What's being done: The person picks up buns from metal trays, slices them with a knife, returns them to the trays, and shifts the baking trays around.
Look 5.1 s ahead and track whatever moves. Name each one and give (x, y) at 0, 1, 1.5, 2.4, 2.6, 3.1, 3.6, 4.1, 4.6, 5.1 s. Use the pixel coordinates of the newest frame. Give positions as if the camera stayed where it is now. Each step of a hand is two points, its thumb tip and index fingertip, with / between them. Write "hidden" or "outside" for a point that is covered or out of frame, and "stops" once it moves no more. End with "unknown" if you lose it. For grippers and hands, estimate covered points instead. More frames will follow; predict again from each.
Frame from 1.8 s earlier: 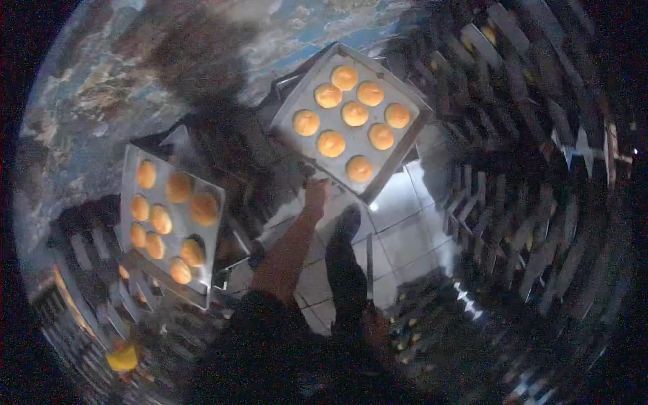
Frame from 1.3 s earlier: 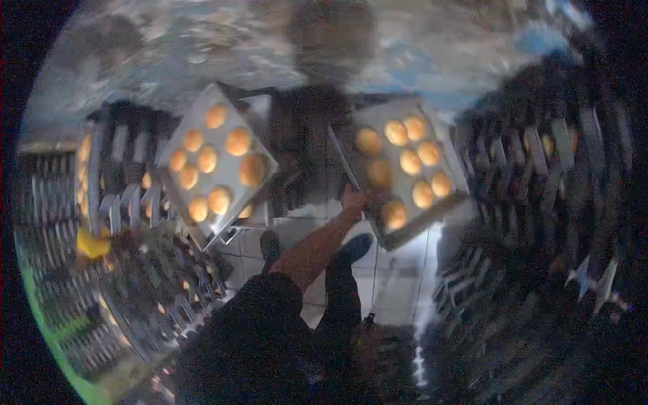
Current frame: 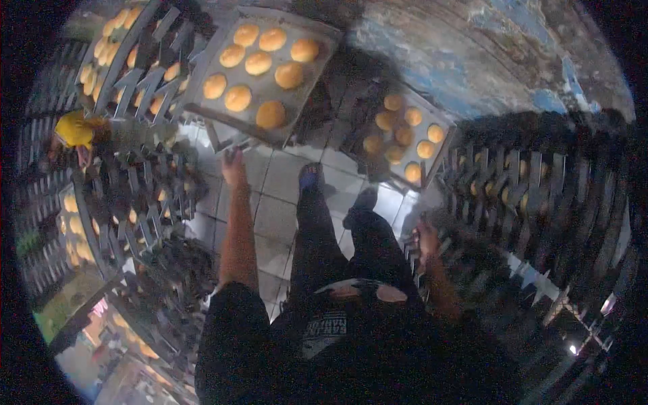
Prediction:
stack of metal baking trays with buns: (404, 137) (404, 137) (404, 137) (404, 137) (404, 137) (373, 179) (362, 179) (301, 208) (259, 233) (258, 239)
left hand: (239, 156)/(236, 152) (266, 245)/(266, 239) (271, 255)/(273, 249) (323, 230)/(321, 223) (325, 216)/(323, 212) (332, 197)/(332, 194) (321, 199)/(318, 196) (272, 217)/(267, 213) (253, 253)/(249, 251) (267, 295)/(260, 300)
right hand: (419, 223)/(415, 228) (406, 281)/(403, 282) (399, 298)/(397, 297) (402, 260)/(404, 261) (402, 258)/(405, 258) (408, 249)/(412, 248) (406, 248)/(411, 244) (385, 246)/(392, 240) (363, 251)/(373, 240) (321, 244)/(327, 229)

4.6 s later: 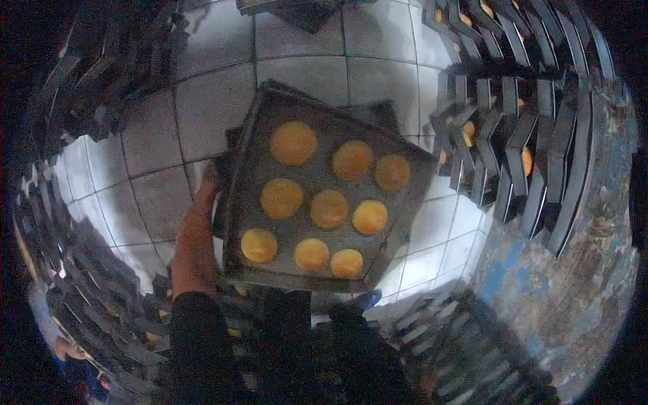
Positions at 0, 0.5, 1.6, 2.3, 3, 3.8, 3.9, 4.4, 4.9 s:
stack of metal baking trays with buns: (322, 197) (310, 202) stops
left hand: (222, 171)/(218, 159) (194, 280)/(170, 272) (584, 232)/(582, 211) unknown
right hand: (424, 360)/(429, 351) (481, 360)/(484, 344) (602, 281)/(600, 276) unknown

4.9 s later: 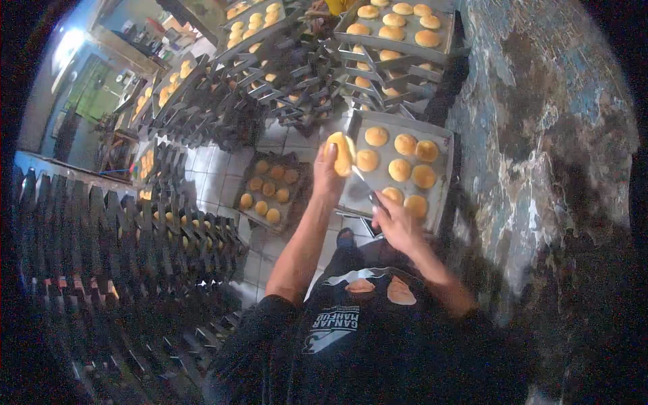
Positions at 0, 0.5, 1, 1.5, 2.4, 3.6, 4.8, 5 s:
long knife with black handle: (362, 181) (353, 177) (399, 217) (398, 175) (384, 150) (379, 166) (400, 182) (402, 156)
round golden bun: (341, 154) (349, 159) (359, 191) stops
round golden bun: (368, 160) (368, 160) (368, 160) (372, 152) (360, 133) (359, 137) (369, 165) (369, 165)
round golden bun: (376, 136) (376, 136) (376, 136) (376, 136) (376, 136) (376, 136) (377, 131) (372, 117)
left hand: (334, 144)/(341, 139) (335, 149)/(346, 147) (360, 162)/(350, 160) (373, 146)/(370, 145) (347, 117)/(362, 117) (356, 120)/(362, 123) (384, 132)/(373, 127) (361, 110)/(372, 111)
right hand: (374, 207)/(375, 192) (361, 197)/(360, 188) (404, 249)/(406, 244) (401, 209)/(406, 202) (398, 192)/(400, 177) (391, 196)/(391, 182) (399, 213)/(403, 202) (403, 185)/(406, 173)

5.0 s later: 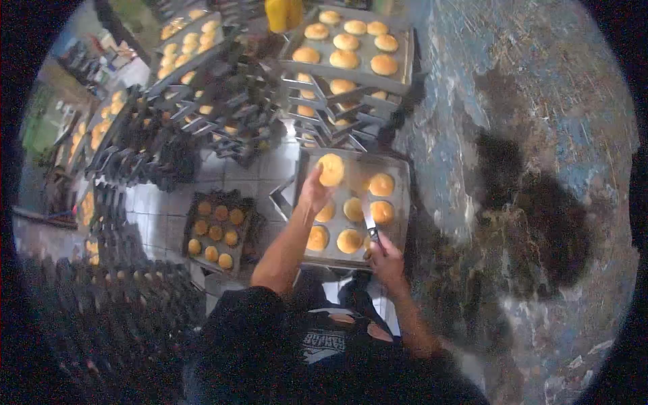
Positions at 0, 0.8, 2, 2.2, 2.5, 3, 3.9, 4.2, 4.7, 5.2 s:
long knife with black handle: (369, 215) (365, 197) (352, 216) (346, 220) (343, 221) (334, 222) (391, 225) (371, 215) (368, 226) (376, 224)
round golden bun: (330, 170) (338, 177) (333, 191) (328, 187) (328, 184) (325, 182) stops
round golden bun: (354, 210) (354, 210) (354, 210) (354, 210) (354, 210) (354, 210) (360, 204) (339, 183) (337, 178) (349, 186)
left hand: (318, 164)/(329, 161) (316, 159)/(332, 157) (328, 169)/(333, 172) (326, 167)/(331, 171) (323, 164)/(327, 168) (314, 163)/(325, 168) (360, 202)/(359, 195) (319, 173)/(339, 169) (318, 167)/(333, 165) (338, 170)/(351, 171)
right hand: (373, 247)/(374, 231) (382, 251)/(384, 229) (357, 242)/(356, 227) (354, 247)/(353, 234) (346, 238)/(347, 228) (339, 244)/(341, 236) (394, 264)/(395, 250) (383, 265)/(388, 243) (380, 274)/(386, 251) (383, 265)/(388, 243)

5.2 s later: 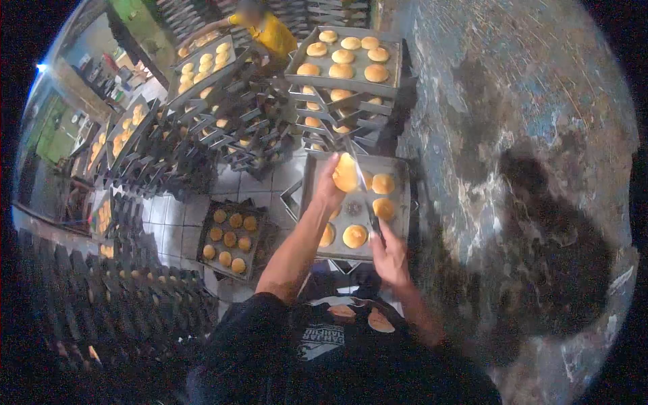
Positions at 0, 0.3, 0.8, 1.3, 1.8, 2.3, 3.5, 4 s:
long knife with black handle: (366, 194) (364, 203) (370, 199) (365, 215) (367, 231) (389, 249) (365, 185) (368, 205)
round golden bun: (345, 172) (342, 177) (358, 193) (346, 188) (355, 198) (349, 201) stops
round golden bun: (354, 236) (354, 236) (354, 236) (354, 236) (354, 236) (356, 236) (351, 183) (346, 182)
left hand: (333, 155)/(345, 156) (337, 157)/(344, 159) (357, 174)/(361, 173) (348, 169)/(353, 163) (350, 179)/(355, 180) (362, 230)/(352, 222) (334, 165)/(348, 166) (340, 166)/(348, 167)
right hand: (374, 232)/(379, 212) (376, 235)/(376, 218) (376, 230)/(374, 217) (371, 241)/(371, 230) (374, 252)/(375, 245) (394, 278)/(395, 272) (378, 235)/(381, 217) (378, 240)/(379, 225)

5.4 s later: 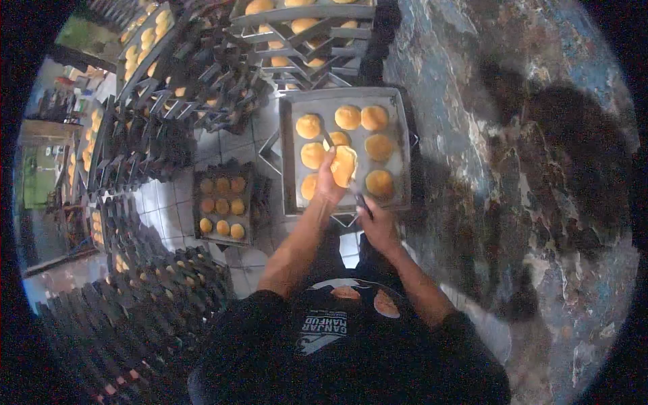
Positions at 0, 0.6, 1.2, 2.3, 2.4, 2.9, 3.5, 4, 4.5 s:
long knife with black handle: (352, 186) (409, 225) (406, 170) (338, 150) (347, 163) (354, 150) (371, 205) (379, 187) (390, 189)
round golden bun: (343, 166) (353, 177) (351, 187) stops
round golden bun: (379, 182) (379, 182) (374, 159) (310, 123) (310, 126) (341, 157) (333, 152) (361, 158) (381, 159)
left hand: (332, 149)/(343, 148) (367, 173)/(359, 165) (368, 155)/(372, 149) (281, 113)/(303, 105) (287, 116)/(308, 107) (327, 135)/(336, 127) (332, 136)/(336, 117) (356, 140)/(360, 131) (367, 146)/(382, 147)
right hand: (362, 211)/(363, 197) (412, 252)/(414, 243) (416, 219)/(418, 204) (369, 214)/(370, 186) (372, 218)/(374, 192) (378, 213)/(376, 186) (385, 235)/(381, 211) (387, 223)/(386, 202) (389, 206)/(395, 189)

